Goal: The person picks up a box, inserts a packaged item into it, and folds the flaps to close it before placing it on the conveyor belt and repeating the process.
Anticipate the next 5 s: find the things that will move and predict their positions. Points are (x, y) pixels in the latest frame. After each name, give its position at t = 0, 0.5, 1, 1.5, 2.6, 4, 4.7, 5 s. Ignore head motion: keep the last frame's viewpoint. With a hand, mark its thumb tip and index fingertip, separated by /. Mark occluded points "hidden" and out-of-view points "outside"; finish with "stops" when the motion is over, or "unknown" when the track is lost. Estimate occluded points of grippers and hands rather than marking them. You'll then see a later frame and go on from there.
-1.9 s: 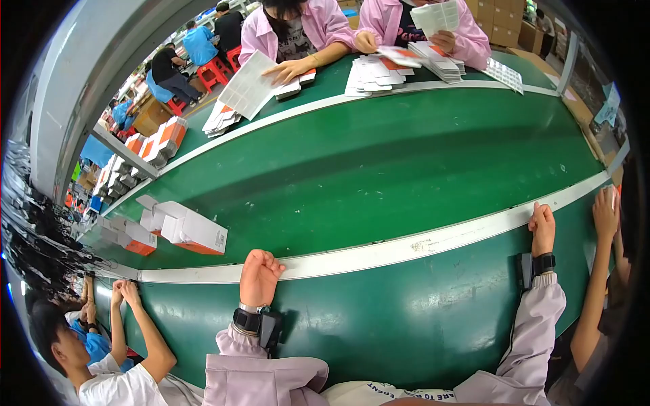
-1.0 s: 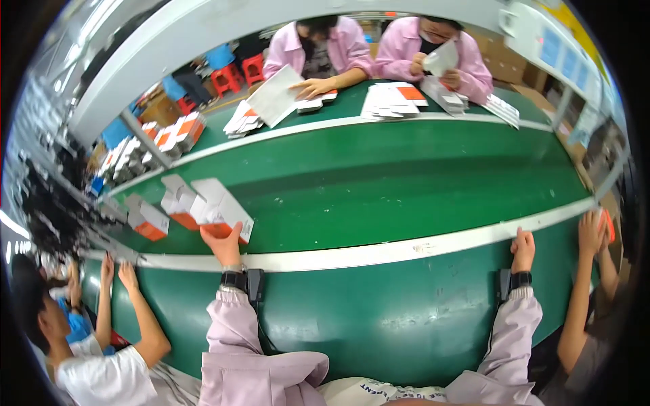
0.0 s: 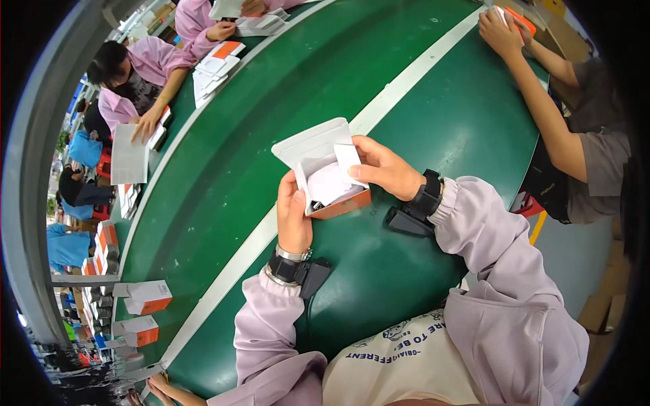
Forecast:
white and orange waist fan box: (329, 178) (338, 179) (336, 181) (334, 167) (409, 81) stops
white and orange waist fan box: (146, 297) (146, 297) (146, 297) (146, 297) (180, 241) (326, 196) (325, 202) (323, 203)
left hand: (299, 188)/(302, 168) (308, 189)/(312, 173) (310, 207)/(313, 163) (295, 190)/(282, 168) (206, 245)/(178, 250) (327, 222)/(307, 210) (339, 233)/(297, 199) (329, 228)/(315, 213)
right hand: (349, 170)/(337, 147) (358, 204)/(345, 179) (356, 201)/(340, 185) (363, 195)/(340, 185) (384, 143)/(384, 135) (363, 212)/(371, 195) (360, 212)/(377, 194) (360, 215)/(348, 203)

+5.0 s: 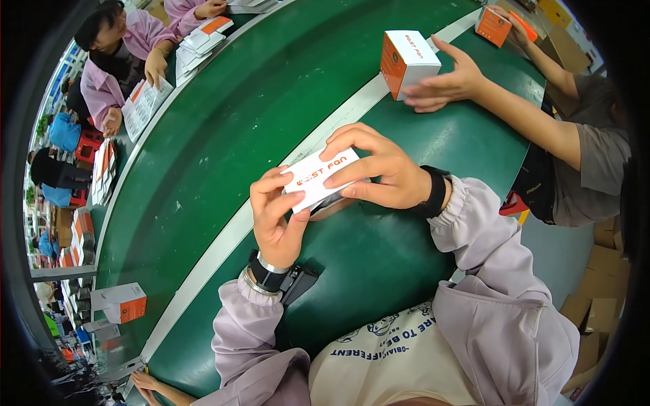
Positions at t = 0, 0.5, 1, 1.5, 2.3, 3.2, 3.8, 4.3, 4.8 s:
white and orange waist fan box: (323, 181) (307, 186) (411, 71) (511, 26) stops
white and orange waist fan box: (122, 303) (122, 303) (115, 302) (120, 295) (285, 160) (341, 173) (338, 173) (336, 171) (414, 76)
left hand: (316, 212)/(302, 195) (296, 205)/(291, 188) (135, 278)/(134, 303) (136, 282)/(128, 309) (315, 194)/(246, 170) (328, 198)/(310, 177) (333, 196)/(296, 160) (336, 200)/(305, 159) (286, 186)/(281, 171)
right hand: (351, 198)/(339, 185) (355, 203)/(346, 195) (437, 75)/(447, 57) (403, 106)/(402, 97) (343, 192)/(339, 156) (363, 168)/(361, 149) (356, 196)/(346, 167) (356, 193)/(338, 181) (420, 92)/(419, 72)

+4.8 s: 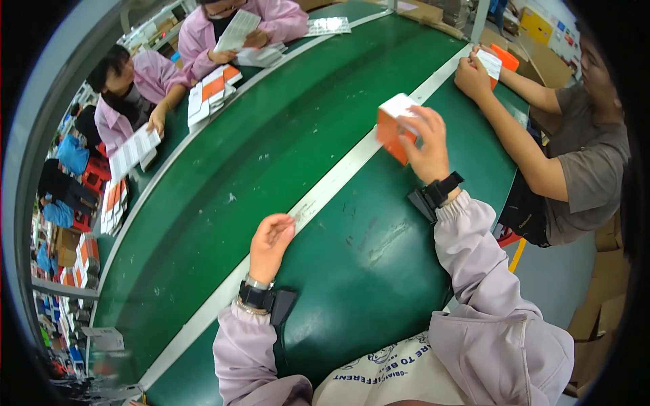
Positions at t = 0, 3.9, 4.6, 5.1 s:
left hand: (293, 230)/(289, 217) (221, 397)/(366, 394) outside/(418, 402) outside/(407, 402)
right hand: (408, 140)/(405, 123) (394, 147)/(394, 148) (393, 147)/(393, 149) unknown

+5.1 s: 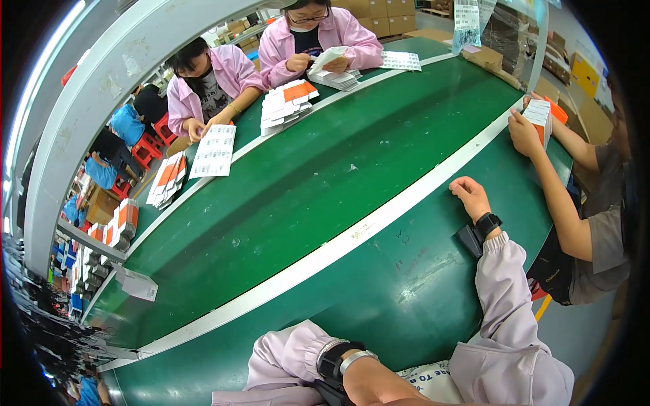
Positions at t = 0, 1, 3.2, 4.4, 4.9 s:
left hand: (355, 398)/outside (245, 291)/(248, 286) unknown

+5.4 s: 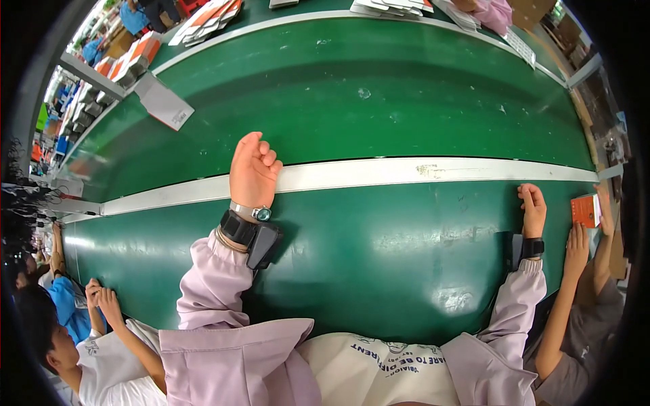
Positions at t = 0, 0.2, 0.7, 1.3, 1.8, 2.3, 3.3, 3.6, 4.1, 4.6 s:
white and orange waist fan box: (166, 104) (166, 104) (166, 104) (189, 110) (520, 210) (500, 207) (523, 244) (526, 245) (510, 241) (508, 198)
left hand: (254, 138)/(260, 138) (247, 142)/(253, 140) (198, 127)/(201, 122) (192, 98)/(184, 107) (443, 208)/(438, 209) (411, 178)/(416, 158) (433, 232)/(446, 210) (441, 230)/(453, 203) (438, 221)/(452, 201) (412, 158)/(422, 163)
right hand: (525, 189)/(522, 187) (527, 191)/(524, 189) (528, 190)/(525, 189) (522, 189)/(520, 189) (462, 209)/(472, 190) (453, 235)/(475, 192) (467, 262)/(483, 228) (452, 266)/(469, 235) (449, 261)/(455, 247) (494, 211)/(508, 207)

